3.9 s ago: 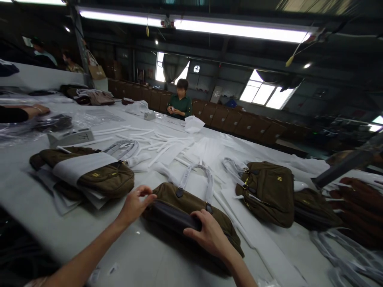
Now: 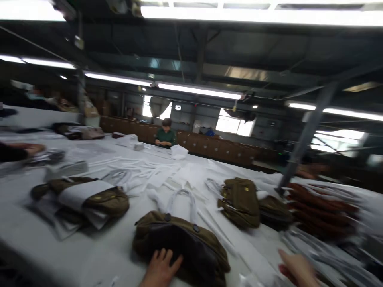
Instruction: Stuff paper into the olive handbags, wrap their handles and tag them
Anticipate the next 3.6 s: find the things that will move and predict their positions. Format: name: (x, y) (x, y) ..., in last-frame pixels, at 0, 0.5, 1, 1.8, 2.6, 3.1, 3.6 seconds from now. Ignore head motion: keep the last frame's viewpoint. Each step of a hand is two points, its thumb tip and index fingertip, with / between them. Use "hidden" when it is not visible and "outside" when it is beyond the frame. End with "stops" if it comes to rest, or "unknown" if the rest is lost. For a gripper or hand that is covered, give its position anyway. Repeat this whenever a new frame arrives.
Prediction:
left hand: outside/(182, 256) (178, 279)/(182, 251) outside/(179, 260) (142, 231)/(139, 225) (144, 224)/(145, 214) (156, 241)/(161, 232) (146, 245)/(160, 239)

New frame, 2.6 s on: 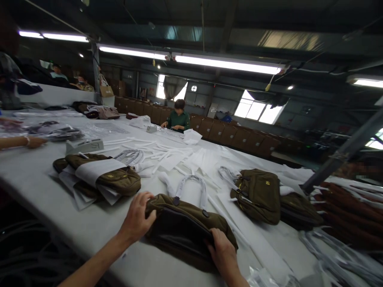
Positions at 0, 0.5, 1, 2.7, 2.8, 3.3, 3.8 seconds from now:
left hand: (155, 208)/(156, 198) (167, 224)/(172, 217) (157, 226)/(171, 222) unknown
right hand: (209, 236)/(208, 231) (227, 250)/(223, 243) (225, 251)/(216, 246) (203, 260)/(196, 245) (201, 260)/(194, 246) (198, 276)/(193, 246) (200, 278)/(194, 246)

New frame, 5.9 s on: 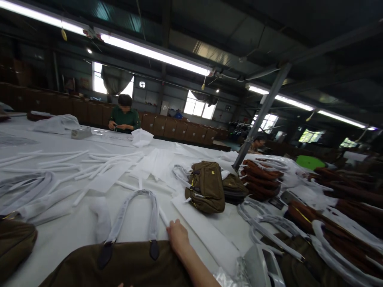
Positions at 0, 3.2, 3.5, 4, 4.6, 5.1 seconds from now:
olive handbag with wrapped handles: (123, 267) hidden (127, 283) (125, 277) (128, 283) (128, 277)
right hand: (165, 220)/(169, 214) outside outside outside outside outside

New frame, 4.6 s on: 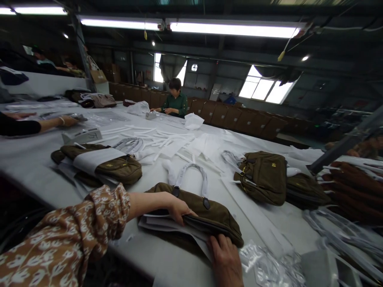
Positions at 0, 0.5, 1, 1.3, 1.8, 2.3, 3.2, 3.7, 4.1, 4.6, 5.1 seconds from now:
olive handbag with wrapped handles: (193, 217) (192, 214) (186, 214) (186, 213) (186, 213) (188, 212) (191, 212) (187, 212) (186, 213) (190, 212) (181, 214)
folded white padding sheet: (174, 227) (176, 232) (176, 235) (180, 237) (180, 237) (176, 235) (170, 233) (171, 237) (169, 236) (172, 233) (193, 242)
left hand: (182, 228)/(200, 223) (186, 230)/(196, 223) (181, 231)/(199, 228) (180, 235)/(189, 227) (180, 238)/(192, 224) (190, 224)/(188, 223) (188, 235)/(190, 222) (182, 234)/(188, 224) (190, 235)/(188, 227) (192, 234)/(190, 223) (180, 254)/(198, 221)
right hand: (212, 241)/(209, 236) (212, 245)/(207, 240) (198, 255)/(196, 247) (215, 254)/(210, 237) (213, 249)/(209, 237) (213, 249)/(207, 255) (208, 244)/(203, 243) (215, 243)/(208, 235) (209, 238)/(204, 240) (202, 238)/(200, 235) (205, 239)/(203, 245)

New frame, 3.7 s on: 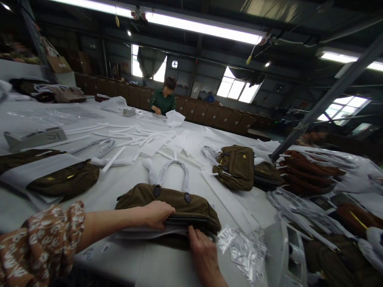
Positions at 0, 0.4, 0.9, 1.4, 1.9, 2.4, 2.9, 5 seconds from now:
folded white padding sheet: (153, 234) (151, 234) (154, 231) (174, 235) (191, 239) (192, 240) (190, 240) hidden
long white wrapping strip: (156, 269) (156, 269) (156, 269) (156, 269) (156, 269) (156, 269) (156, 269) (175, 173)
left hand: (163, 230)/(170, 219) (171, 229)/(169, 222) (173, 228)/(171, 218) (162, 250)/(179, 214) (165, 234)/(179, 218) (164, 233)/(179, 218) (162, 233)/(180, 217) unknown
right hand: (195, 232)/(189, 226) (190, 228)/(185, 231) (183, 229)/(182, 227) (186, 230)/(184, 236) (212, 237)/(212, 243) (211, 236)/(211, 232) (210, 235)/(210, 234) (180, 164)/(182, 164)

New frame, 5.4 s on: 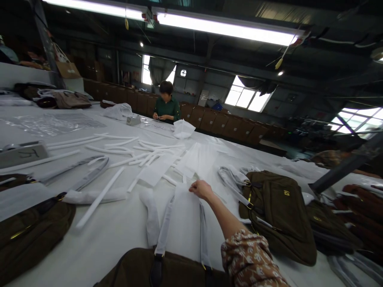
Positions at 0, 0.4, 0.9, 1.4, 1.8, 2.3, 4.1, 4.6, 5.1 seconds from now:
long white wrapping strip: (183, 219) (186, 257) outside outside outside outside hidden hidden outside
right hand: (189, 190)/(192, 189) (200, 238)/(197, 237) outside outside unknown

